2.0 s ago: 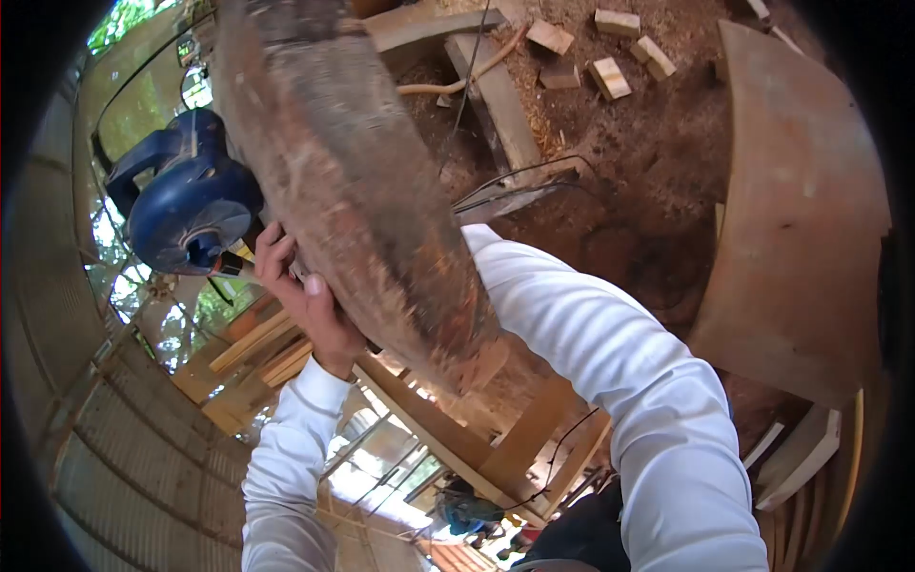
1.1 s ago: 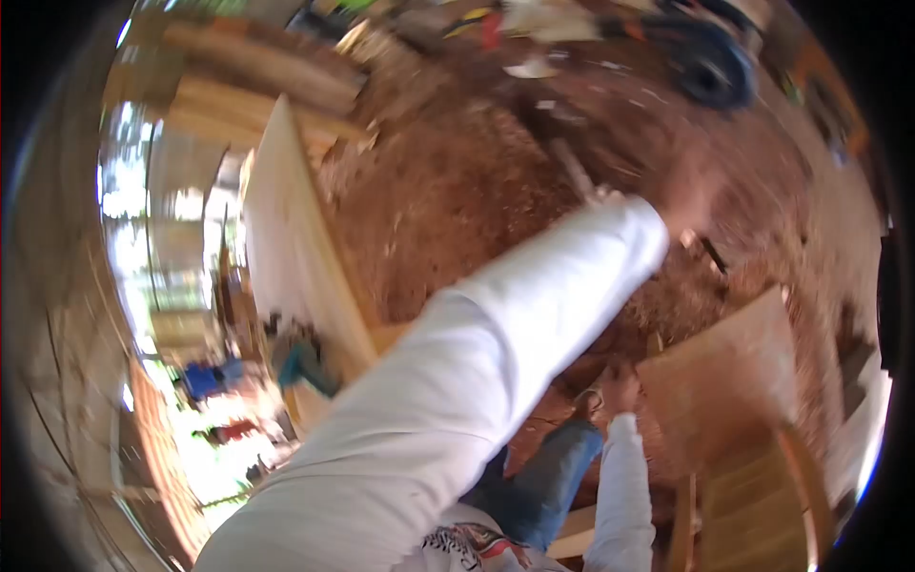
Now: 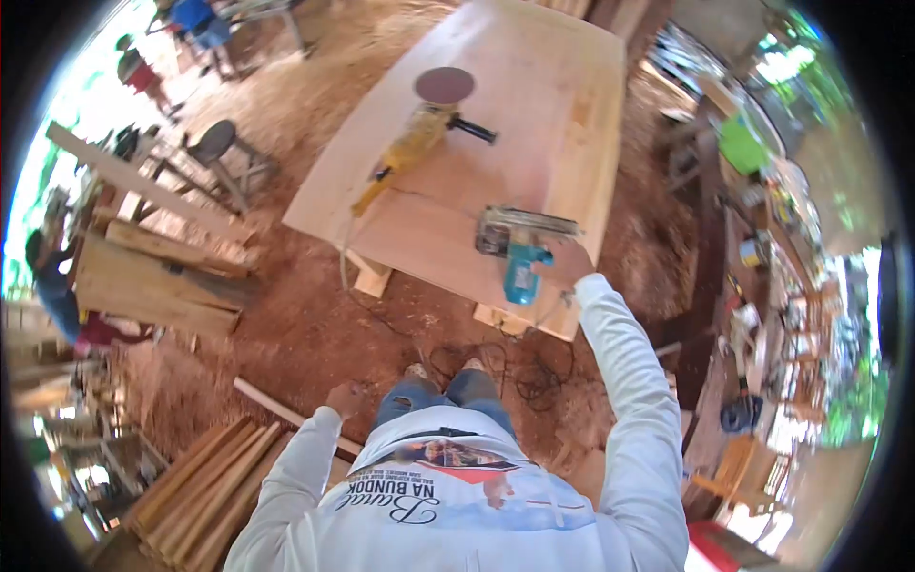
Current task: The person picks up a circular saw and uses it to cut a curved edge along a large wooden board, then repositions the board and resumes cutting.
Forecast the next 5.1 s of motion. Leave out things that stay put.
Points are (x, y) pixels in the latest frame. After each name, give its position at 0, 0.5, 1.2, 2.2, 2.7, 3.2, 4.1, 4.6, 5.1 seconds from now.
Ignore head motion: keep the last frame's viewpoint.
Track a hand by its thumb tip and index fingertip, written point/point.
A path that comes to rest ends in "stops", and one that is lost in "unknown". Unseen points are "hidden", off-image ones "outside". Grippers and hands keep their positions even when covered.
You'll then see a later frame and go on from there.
teal circular saw: (523, 253) (529, 255) (577, 407) (505, 374) (513, 314) (514, 305) (531, 296) stops
left hand: (363, 388)/(361, 394) (342, 369)/(344, 370) (441, 314)/(453, 300) (407, 296)/(408, 299) (506, 256)/(518, 247) (497, 272)/(539, 262) (515, 266)/(552, 255) stops
right hand: (533, 268)/(542, 243) (526, 255)/(540, 254) (609, 410)/(592, 410) (519, 380)/(511, 379) (512, 302)/(509, 307) (512, 288)/(509, 297) (534, 298)/(524, 291) stops

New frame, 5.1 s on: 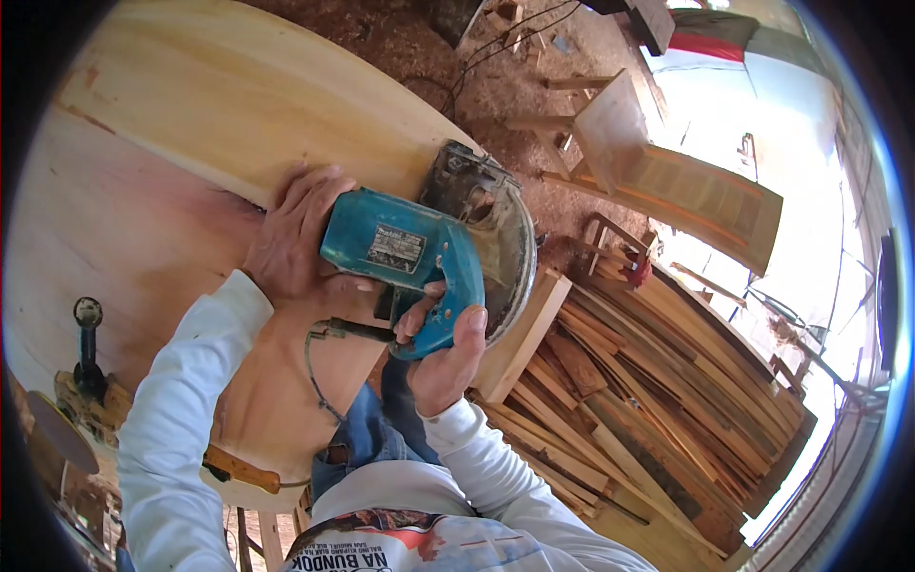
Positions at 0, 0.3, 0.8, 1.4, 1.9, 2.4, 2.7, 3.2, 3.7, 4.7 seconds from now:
teal circular saw: (432, 252) (431, 246) (429, 242) (429, 240) stops

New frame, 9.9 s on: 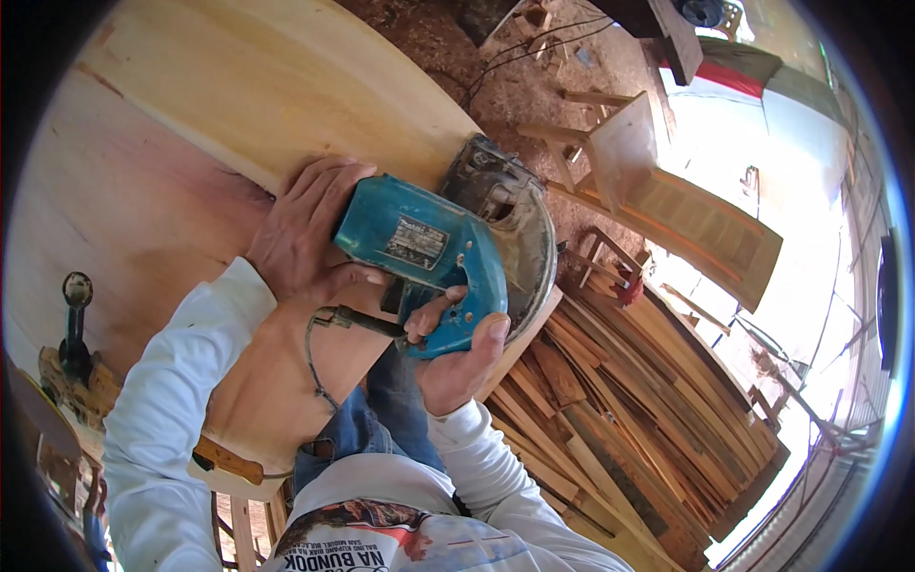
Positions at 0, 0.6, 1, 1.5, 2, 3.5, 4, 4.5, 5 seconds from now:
right hand: (511, 324)/(451, 290) (519, 320)/(453, 293) (518, 322)/(453, 294) (516, 323)/(454, 295) (512, 320)/(455, 294) (516, 305)/(460, 280) (517, 302)/(460, 278) (518, 300)/(461, 273) (518, 313)/(462, 276)

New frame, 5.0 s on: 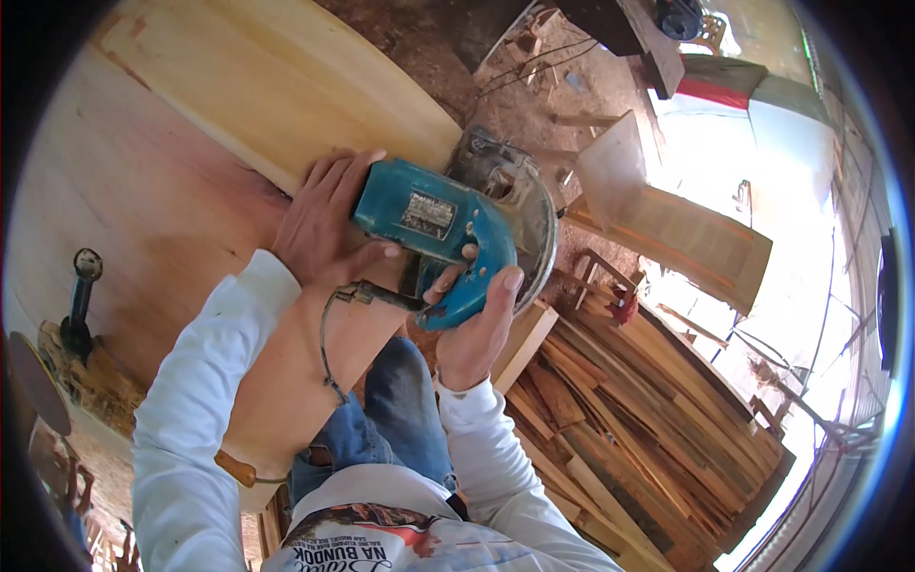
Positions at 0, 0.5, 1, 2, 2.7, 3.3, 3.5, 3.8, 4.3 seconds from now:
left hand: (400, 254)/(378, 149) (408, 262)/(388, 154) (406, 264)/(383, 152) (408, 263)/(383, 155) (402, 258)/(384, 159) (409, 264)/(384, 161) stops
right hand: (522, 275)/(469, 250) (525, 293)/(459, 264) (529, 290)/(459, 272) stops

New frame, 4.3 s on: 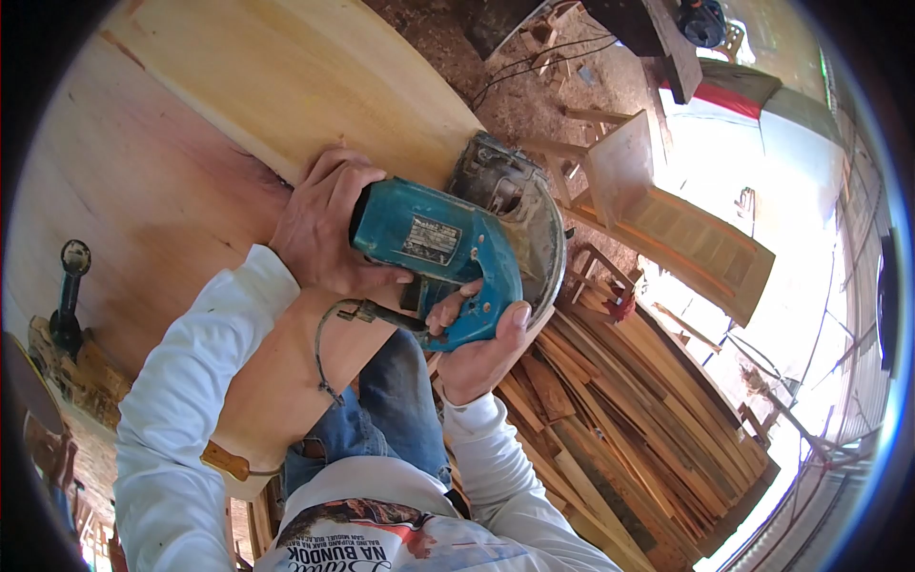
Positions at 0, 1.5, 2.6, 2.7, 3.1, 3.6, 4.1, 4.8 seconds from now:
left hand: (403, 278)/(384, 173) (411, 280)/(384, 189) (403, 281)/(384, 194) (403, 281)/(383, 196) (407, 284)/(381, 203) (409, 288)/(383, 203) (407, 287)/(384, 202) (400, 279)/(386, 191)
right hand: (534, 311)/(469, 287) (539, 313)/(475, 291) (544, 314)/(477, 292) (543, 314)/(477, 291) (543, 311)/(480, 291) (545, 308)/(481, 290) (545, 306)/(481, 289) (551, 290)/(488, 278)

